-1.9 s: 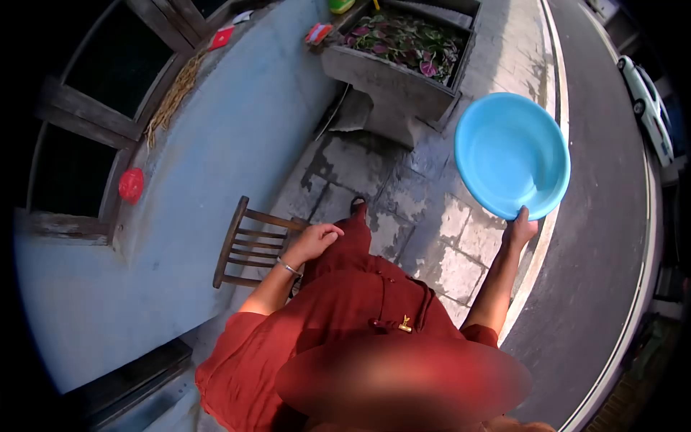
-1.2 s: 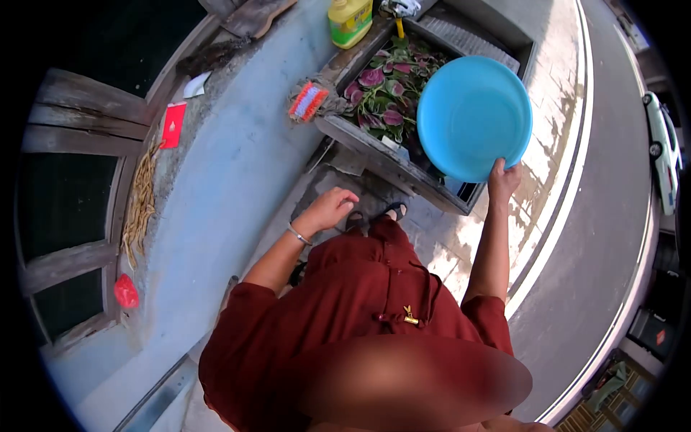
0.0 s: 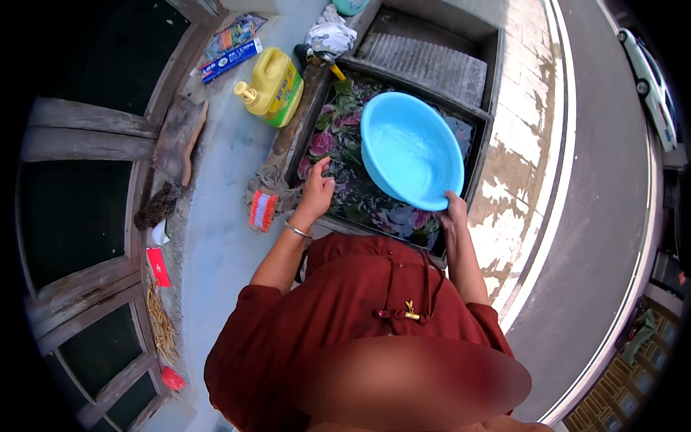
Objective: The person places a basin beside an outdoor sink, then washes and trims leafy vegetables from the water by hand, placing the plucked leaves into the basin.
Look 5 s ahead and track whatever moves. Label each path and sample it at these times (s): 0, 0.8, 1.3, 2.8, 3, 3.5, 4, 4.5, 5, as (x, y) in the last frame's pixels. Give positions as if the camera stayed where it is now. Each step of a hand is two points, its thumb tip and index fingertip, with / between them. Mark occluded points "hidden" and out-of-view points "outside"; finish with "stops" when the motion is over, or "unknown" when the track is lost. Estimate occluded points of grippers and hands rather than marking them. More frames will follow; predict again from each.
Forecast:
blue plastic basin: (411, 150) (406, 140) (495, 105) (491, 110) stops
bunch of purple-green amaranth leaves: hidden hidden hidden (409, 189) (402, 180) (375, 183) (389, 199) (397, 193) (415, 189)
left hand: (331, 180)/(327, 160) (338, 189)/(336, 167) (350, 199)/(347, 179) (358, 195)/(362, 176) (356, 193)/(357, 175) (350, 189)/(347, 175) (375, 193)/(374, 178) (374, 193)/(382, 183) (379, 180)/(380, 172)
right hand: (443, 190)/(439, 190) (456, 183)/(456, 160) (514, 155)/(518, 148) (413, 179)/(416, 175) (409, 174)/(407, 171) (384, 192)/(386, 183) (401, 187)/(397, 184) (399, 183)/(398, 182) (427, 179)/(418, 177)

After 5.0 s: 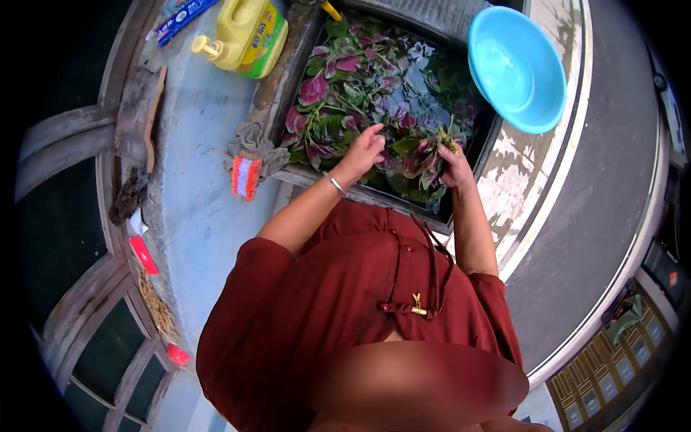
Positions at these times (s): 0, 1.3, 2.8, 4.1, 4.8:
bunch of purple-green amaranth leaves: (425, 156) (447, 130) (499, 75) stops
leafy amaranth sprig: hidden (357, 138) (376, 141) (373, 148) (371, 143)
left hand: (382, 139)/(383, 128) (354, 128)/(356, 118) (369, 131)/(369, 120) (367, 133)/(363, 128) (366, 132)/(360, 126)
right hand: (441, 145)/(429, 140) (447, 118)/(443, 114) (383, 130)/(381, 134) (377, 151)/(369, 143) (374, 140)/(374, 140)

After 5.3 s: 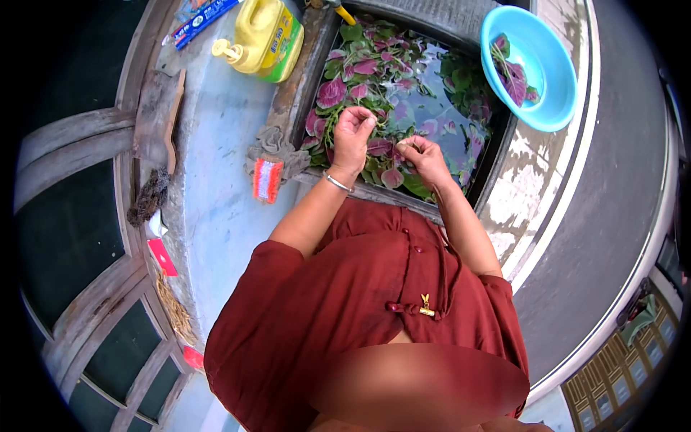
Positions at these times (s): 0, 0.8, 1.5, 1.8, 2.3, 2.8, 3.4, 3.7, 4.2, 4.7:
leafy amaranth sprig: (397, 151) (398, 145) (391, 148) (405, 137) (519, 62) stops
leafy amaranth sprig: hidden hidden hidden hidden hidden (381, 114) (395, 124) (388, 126) (377, 129) (384, 128)
left hand: (373, 118)/(367, 113) (387, 137)/(387, 131) (387, 146)/(388, 143) (389, 157)/(387, 157) (382, 167)/(383, 164) (376, 164)/(372, 148) (391, 144)/(393, 137) (389, 135)/(392, 133) (373, 140)/(367, 143) (380, 138)/(381, 136)
right hand: (400, 144)/(400, 145) (404, 140)/(404, 145) (394, 146)/(395, 148) (409, 136)/(413, 135) (520, 60)/(526, 46) (383, 111)/(391, 113) (403, 133)/(401, 132) (398, 147)/(395, 136) (404, 153)/(406, 142) (393, 145)/(391, 133)

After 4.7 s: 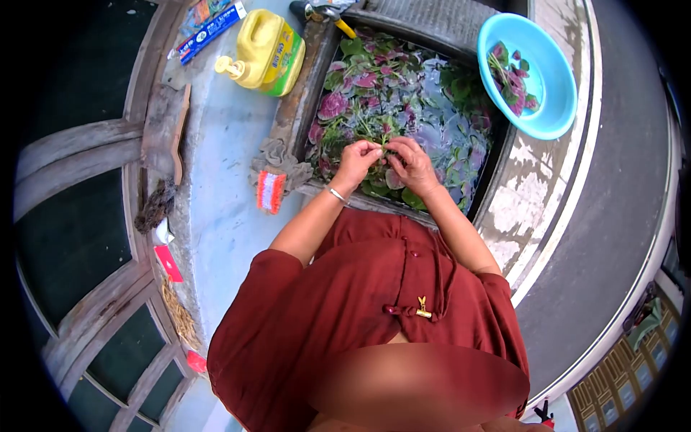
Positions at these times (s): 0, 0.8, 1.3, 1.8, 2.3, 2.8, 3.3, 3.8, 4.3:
leafy amaranth sprig: (383, 140) (386, 144) (387, 144) (385, 141) (384, 135) (389, 143) (400, 147) (390, 148) (396, 148)
right hand: (392, 158)/(389, 146) (394, 147)/(395, 142) (393, 147)/(397, 147) (416, 132)/(413, 137) (394, 147)/(394, 142) (394, 154)/(401, 149) (428, 132)/(425, 139) (398, 152)/(401, 147) (416, 142)/(415, 141)

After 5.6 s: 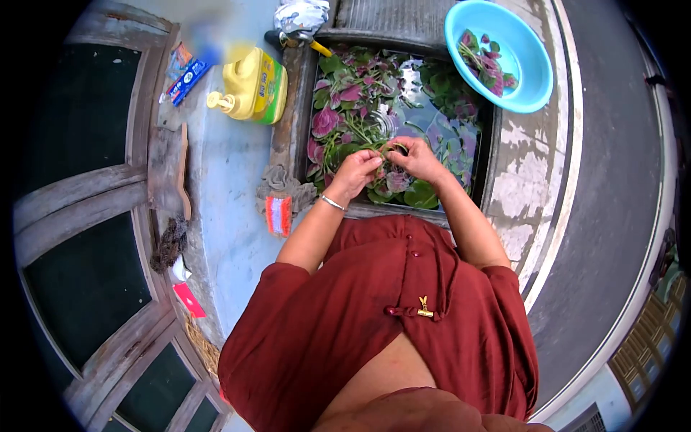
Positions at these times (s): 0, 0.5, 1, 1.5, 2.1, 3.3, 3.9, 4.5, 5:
leafy amaranth sprig: (385, 150) (384, 155) (391, 148) (384, 160) (397, 159) (400, 152) (475, 53) hidden hidden
left hand: (378, 159)/(380, 158) (377, 157)/(378, 156) (376, 153)/(377, 154) (373, 151)/(374, 150) (385, 159)/(384, 155) (385, 180)/(384, 178) (393, 193)/(392, 184) (376, 192)/(376, 184) (357, 183)/(360, 176)
right hand: (387, 151)/(385, 149) (389, 156)/(392, 152) (399, 139)/(400, 139) (388, 166)/(384, 156) (407, 148)/(406, 153) (403, 154)/(409, 150) (481, 54)/(485, 36) (363, 142)/(366, 138) (366, 149)/(369, 150)

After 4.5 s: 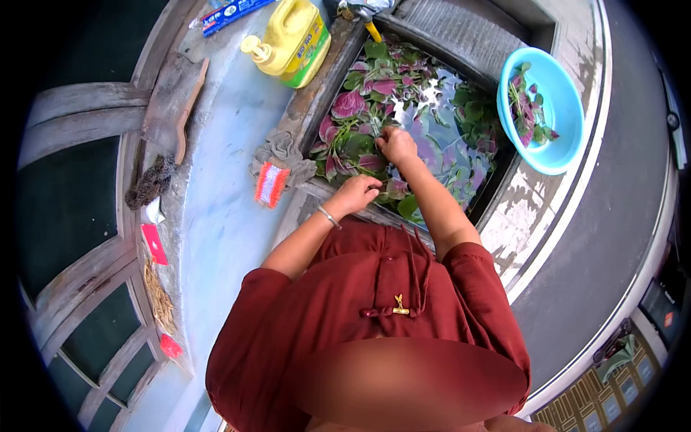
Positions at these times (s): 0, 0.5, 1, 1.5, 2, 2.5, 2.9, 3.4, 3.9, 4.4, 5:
leafy amaranth sprig: (377, 138) (378, 148) (384, 149) (387, 135) (386, 153) (389, 149) (385, 142) (386, 145) stops
left hand: (376, 193)/(379, 185) (361, 178)/(366, 172) (385, 161)/(384, 161) (384, 153)/(384, 154) (383, 156)/(387, 156) (387, 158)/(388, 157) (382, 150)/(386, 148) (382, 149)/(389, 147) (384, 148)/(389, 145) (385, 168)/(382, 171) (388, 166)/(386, 170)
right hand: (380, 139)/(384, 136) (379, 146)/(382, 148) (390, 176)/(393, 172) (398, 167)/(395, 157) (400, 172)/(399, 164) (397, 172)/(399, 166) (407, 157)/(410, 158) (393, 171)/(391, 161) (395, 178)/(395, 177) (405, 163)/(406, 157) (406, 161)/(412, 162)

